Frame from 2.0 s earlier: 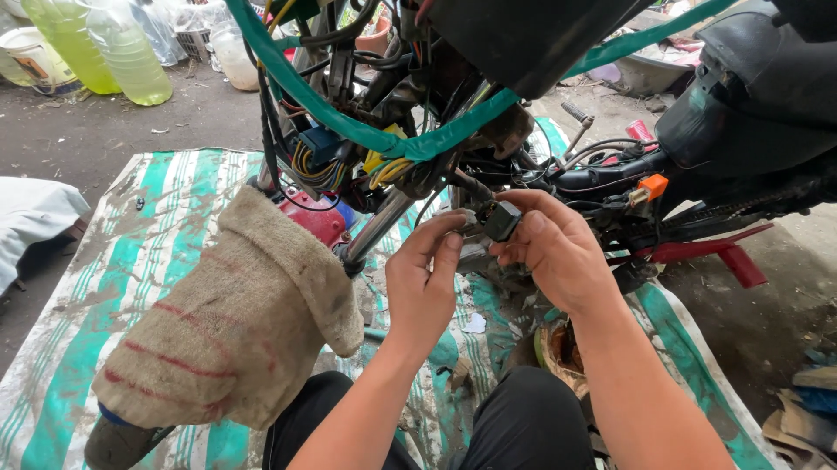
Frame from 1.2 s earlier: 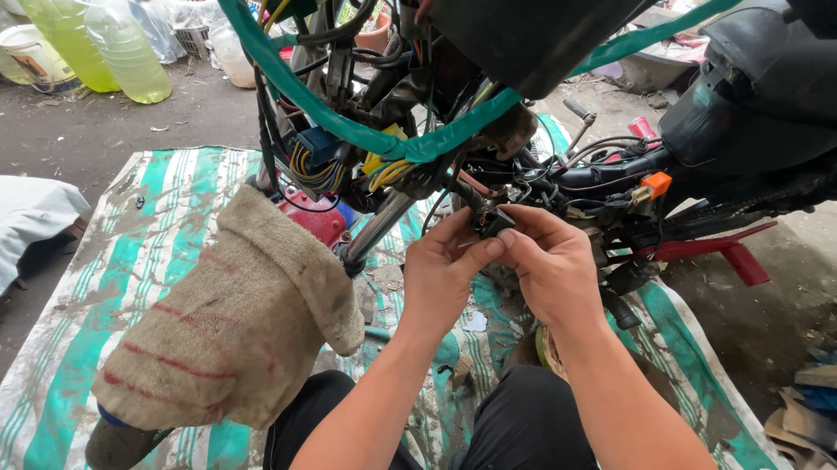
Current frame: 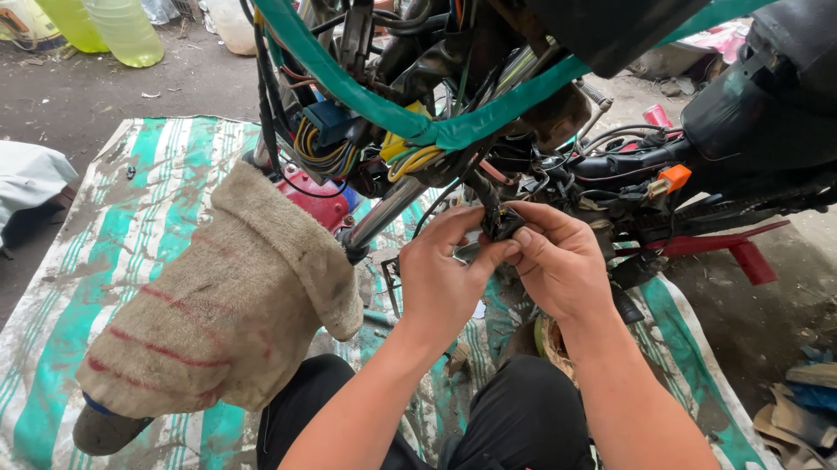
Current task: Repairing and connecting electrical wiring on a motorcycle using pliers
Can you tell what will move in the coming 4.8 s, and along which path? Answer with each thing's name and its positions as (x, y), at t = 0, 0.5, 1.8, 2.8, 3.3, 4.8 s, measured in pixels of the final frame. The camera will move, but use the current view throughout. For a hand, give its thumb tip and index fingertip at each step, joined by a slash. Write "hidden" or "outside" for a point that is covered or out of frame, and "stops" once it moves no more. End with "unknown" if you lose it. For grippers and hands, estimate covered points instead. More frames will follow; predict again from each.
black relay connector on a wire lead: (504, 223) (511, 220) (511, 218) (520, 226) (502, 245) hidden
left hand: (519, 241)/(485, 208) (512, 246)/(488, 209) (478, 219)/(474, 197) (458, 179)/(464, 167) (462, 176)/(475, 179) (414, 199)/(427, 172)
right hand: (518, 230)/(509, 201) (527, 236)/(523, 206) (522, 229)/(524, 199) (501, 188)/(488, 176) (494, 212)/(481, 211) (437, 229)/(454, 214)

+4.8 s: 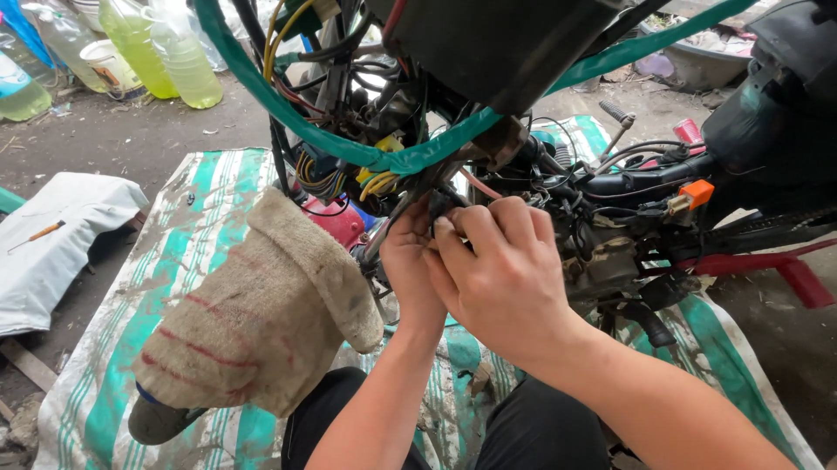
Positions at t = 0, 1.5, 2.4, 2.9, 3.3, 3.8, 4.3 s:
black relay connector on a wire lead: hidden (505, 258) (489, 265) (479, 262) (491, 256) (509, 247) (504, 255)
strip of black electrical tape: hidden (446, 222) (452, 211) (457, 204) (435, 221) (455, 195) hidden
left hand: (422, 218)/(434, 194) (436, 221)/(432, 211) (452, 198)/(459, 201) (449, 205)/(451, 197) (458, 215)/(459, 219) (433, 204)/(447, 205) (441, 220)/(457, 235)
right hand: (426, 243)/(441, 230) (470, 201)/(462, 211) (472, 177)/(478, 205) (476, 223)/(482, 230) (439, 265)/(440, 263) (480, 190)/(460, 186) (453, 210)/(444, 211)

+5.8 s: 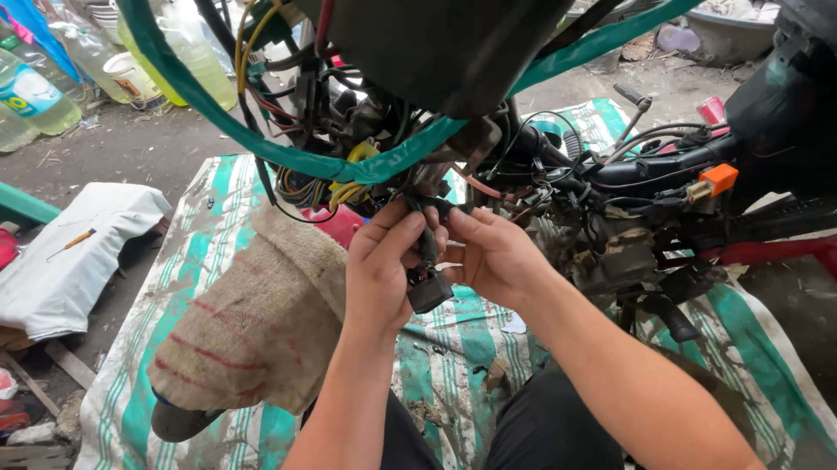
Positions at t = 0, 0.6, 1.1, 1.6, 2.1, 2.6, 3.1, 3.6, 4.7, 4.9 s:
black relay connector on a wire lead: (429, 291) (449, 277) (471, 270) (467, 278) (463, 281) (460, 284) (470, 279) (448, 276) (471, 272) (476, 275)
strip of black electrical tape: (442, 206) (427, 230) (409, 258) (409, 269) hidden hidden hidden (467, 205) (422, 298) (418, 298)
left hand: (419, 213)/(428, 215) (435, 220)/(436, 214) (394, 228)/(430, 200) (422, 225)/(424, 203) (400, 230)/(389, 212) (407, 227)/(419, 218) (440, 214)/(450, 214) (430, 215)/(434, 210) (446, 232)/(445, 207) (451, 239)/(441, 199)
right hand: (456, 214)/(440, 219) (472, 265)/(465, 268) (404, 290)/(415, 314) (438, 240)/(433, 219) (430, 243)/(421, 230) (444, 224)/(422, 227) (463, 198)/(440, 229) (486, 200)/(482, 201) (477, 330)/(433, 310) (457, 242)/(460, 213)

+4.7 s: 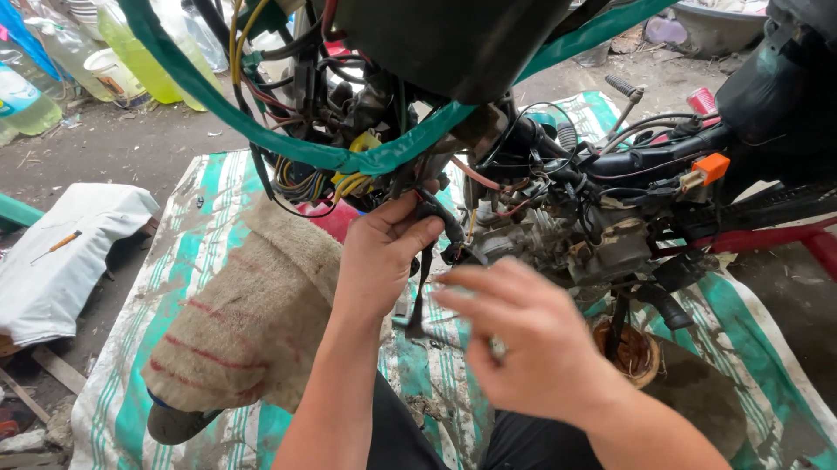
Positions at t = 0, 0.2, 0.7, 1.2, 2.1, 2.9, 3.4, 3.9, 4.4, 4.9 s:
black relay connector on a wire lead: (468, 262) (474, 265) (488, 249) (510, 250) (533, 245) (523, 237) (517, 239) (509, 239) (523, 238) (526, 242)
strip of black electrical tape: (420, 290) (416, 290) (435, 234) (485, 263) hidden hidden hidden hidden hidden hidden
left hand: (442, 223)/(441, 198) (447, 230)/(436, 190) (484, 271)/(427, 201) (500, 267)/(470, 243) (481, 229)/(496, 240) (473, 222)/(482, 224) (460, 228)/(476, 224) (462, 225)/(458, 257) (472, 225)/(490, 230) (476, 229)/(489, 232)
right hand: (477, 319)/(433, 300) (455, 232)/(457, 203) (467, 200)/(460, 188) (517, 254)/(505, 225) (540, 243)/(537, 220) (527, 229)/(529, 210) (520, 231)/(525, 218) (508, 232)/(512, 220) (531, 235)/(525, 212) (533, 241)/(524, 215)

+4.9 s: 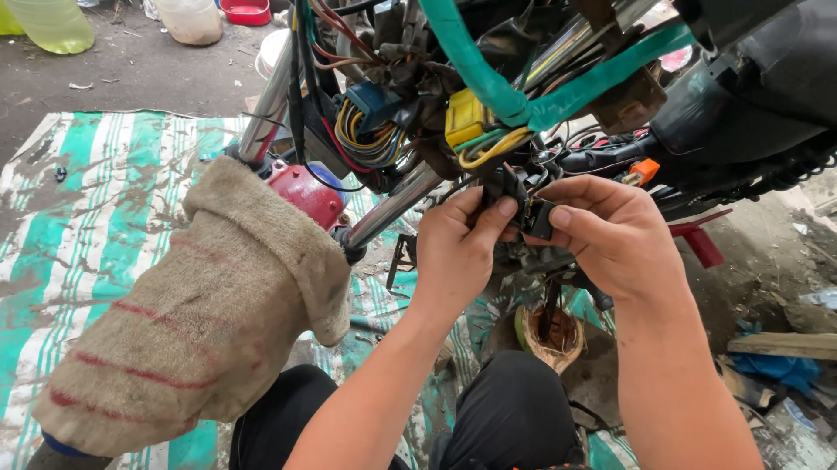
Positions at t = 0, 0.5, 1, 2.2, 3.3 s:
black relay connector on a wire lead: (539, 218) (540, 219) (538, 220) (533, 222) (522, 203)
strip of black electrical tape: hidden hidden hidden (475, 201) (455, 184)
left hand: (508, 201)/(515, 206) (510, 206)/(517, 207) (505, 206)/(514, 207) (516, 214)/(514, 204) (497, 298)/(449, 269)
right hand: (555, 216)/(543, 190) (557, 215)/(541, 193) (558, 214)/(538, 193) (554, 216)/(544, 196) (590, 230)/(561, 261)

